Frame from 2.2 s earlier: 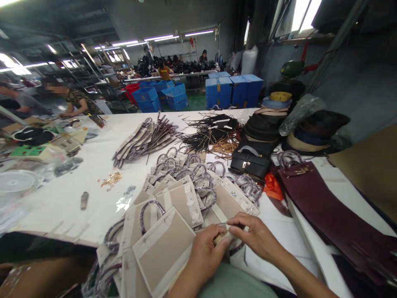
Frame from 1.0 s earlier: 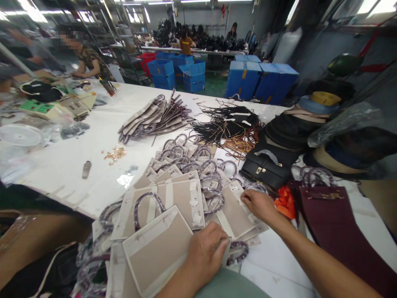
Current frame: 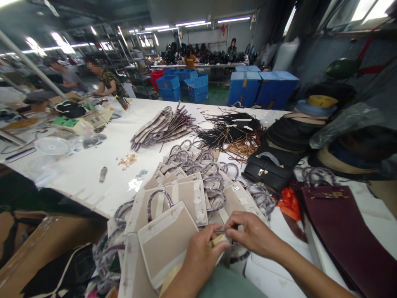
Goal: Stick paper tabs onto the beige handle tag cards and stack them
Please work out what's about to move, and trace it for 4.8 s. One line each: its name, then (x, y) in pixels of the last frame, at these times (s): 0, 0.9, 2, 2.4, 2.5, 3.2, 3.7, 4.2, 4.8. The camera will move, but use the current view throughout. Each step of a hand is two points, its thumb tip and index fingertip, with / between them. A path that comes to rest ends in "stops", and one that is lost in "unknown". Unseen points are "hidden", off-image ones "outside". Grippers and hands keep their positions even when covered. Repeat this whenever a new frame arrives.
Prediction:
roll of paper masking tape: (173, 277) (174, 266) hidden hidden hidden hidden (192, 221) (180, 261) (190, 224)
beige panel with handles: (172, 199) (172, 199) (169, 204) (167, 216) (166, 213) (141, 227) (124, 231) stops
left hand: (225, 244)/(224, 230) (221, 233)/(223, 237) (209, 239)/(211, 242) (210, 264)/(212, 266) (208, 265)/(209, 266) (198, 243)/(199, 247) (196, 221)/(194, 221) (194, 223)/(197, 222) (195, 222)/(197, 223)
right hand: (228, 232)/(227, 237) (233, 202)/(234, 207) (203, 213)/(200, 197) (207, 251)/(201, 248) (206, 226)/(202, 220) (192, 224)/(188, 216) (196, 215)/(196, 219) (199, 219)/(196, 223) (201, 213)/(196, 207)

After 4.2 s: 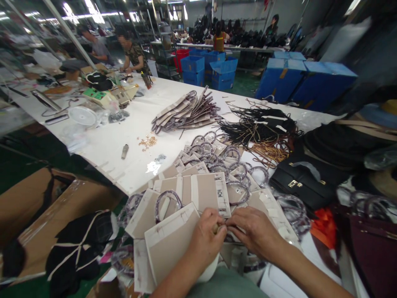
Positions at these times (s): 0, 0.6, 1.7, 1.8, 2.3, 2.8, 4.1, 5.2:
roll of paper masking tape: (209, 270) (219, 229) hidden hidden (218, 238) (230, 277) hidden (220, 237)
left hand: (223, 229)/(227, 229) (225, 228)/(227, 230) (221, 228)/(222, 229) (219, 227)/(221, 229) (229, 237)/(231, 232) (241, 241)/(229, 249) (226, 237)/(228, 242) (222, 242)/(226, 234)
right hand: (231, 227)/(226, 230) (234, 220)/(228, 212) (218, 193)/(219, 194) (219, 192)/(223, 190) (223, 201)/(223, 187) (244, 249)/(238, 246) (223, 208)/(221, 208) (230, 210)/(225, 198)

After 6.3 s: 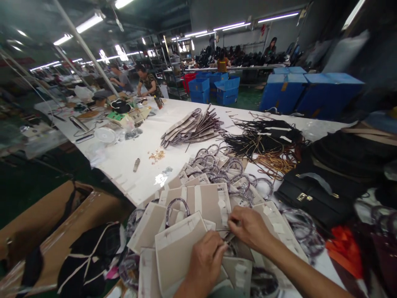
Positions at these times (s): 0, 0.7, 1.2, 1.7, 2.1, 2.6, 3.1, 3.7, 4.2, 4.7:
roll of paper masking tape: hidden hidden hidden outside outside outside outside outside (195, 282) (192, 278)
beige panel with handles: (179, 250) (179, 250) (179, 250) (193, 269) (185, 293) (181, 290) outside (172, 259) (196, 220) (196, 222)
left hand: (225, 247)/(227, 256) (224, 243)/(224, 245) (212, 250)/(211, 255) outside outside outside outside (146, 297)/(146, 293) (193, 258)/(191, 258) (191, 254)/(188, 256)
right hand: (232, 222)/(233, 230) (217, 186)/(216, 188) (223, 191)/(222, 188) (219, 280)/(224, 268) (199, 283)/(199, 267) (187, 265)/(194, 247) (147, 262)/(156, 245) (172, 240)/(184, 219) (196, 203)/(200, 184) (199, 203)/(208, 187)

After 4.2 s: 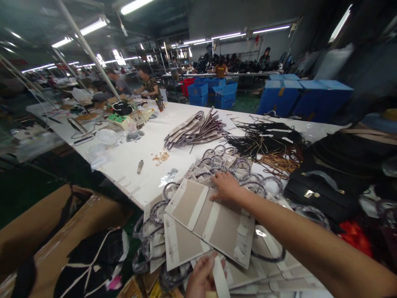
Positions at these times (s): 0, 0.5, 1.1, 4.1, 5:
roll of paper masking tape: (218, 281) (215, 276) (212, 280) hidden outside
beige panel with handles: (211, 219) (212, 220) (224, 224) (191, 206) (191, 206)
left hand: (214, 256)/(211, 257) (212, 252)/(208, 255) (208, 261)/(205, 263) unknown
right hand: (211, 201)/(213, 183) (214, 201)/(220, 186) (238, 225)/(235, 216) unknown

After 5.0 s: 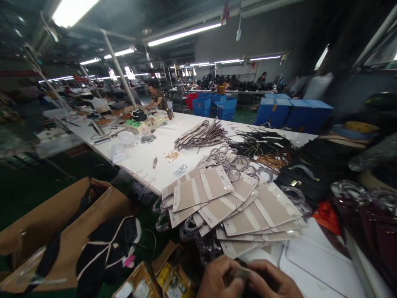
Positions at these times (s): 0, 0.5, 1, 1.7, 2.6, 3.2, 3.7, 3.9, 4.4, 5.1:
roll of paper masking tape: (242, 276) (158, 207) (184, 179) (202, 203) (214, 266) (206, 254) (203, 236) (217, 222) (229, 203) (224, 208)
beige panel with handles: (202, 187) (202, 187) (203, 189) (224, 197) (221, 201) stops
pile of beige panels with handles: (233, 211) (227, 211) (231, 207) (236, 200) stops
left hand: (242, 285)/(242, 281) (166, 187)/(164, 189) (192, 171)/(192, 175) (204, 191)/(201, 192) (215, 248)/(207, 268) (212, 234)/(210, 241) (214, 218)/(217, 223) (218, 212)/(220, 218) (229, 197)/(231, 203) (227, 201)/(225, 195)

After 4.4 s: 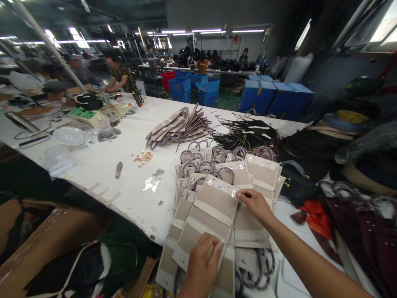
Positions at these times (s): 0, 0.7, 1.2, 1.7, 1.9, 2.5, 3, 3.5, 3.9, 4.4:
roll of paper masking tape: (220, 255) (213, 253) (213, 264) (216, 255) (207, 262) (200, 267) (198, 258) (202, 258) (204, 234) (201, 243)
left hand: (220, 244)/(223, 252) (217, 241)/(213, 225) (216, 245)/(216, 247) (221, 249)/(219, 255) (210, 239)/(209, 246) (205, 232)/(200, 247) (205, 238)/(203, 227) (206, 238)/(209, 242) (203, 230)/(207, 236) (203, 233)/(203, 231)
right hand: (239, 193)/(238, 198) (239, 186)/(238, 186) (220, 240)/(219, 242) (223, 187)/(224, 191) (221, 185)/(222, 188) (224, 185)/(224, 180) (205, 235)/(209, 238) (210, 233)/(209, 235) (207, 205)/(210, 210) (212, 182)/(213, 180)

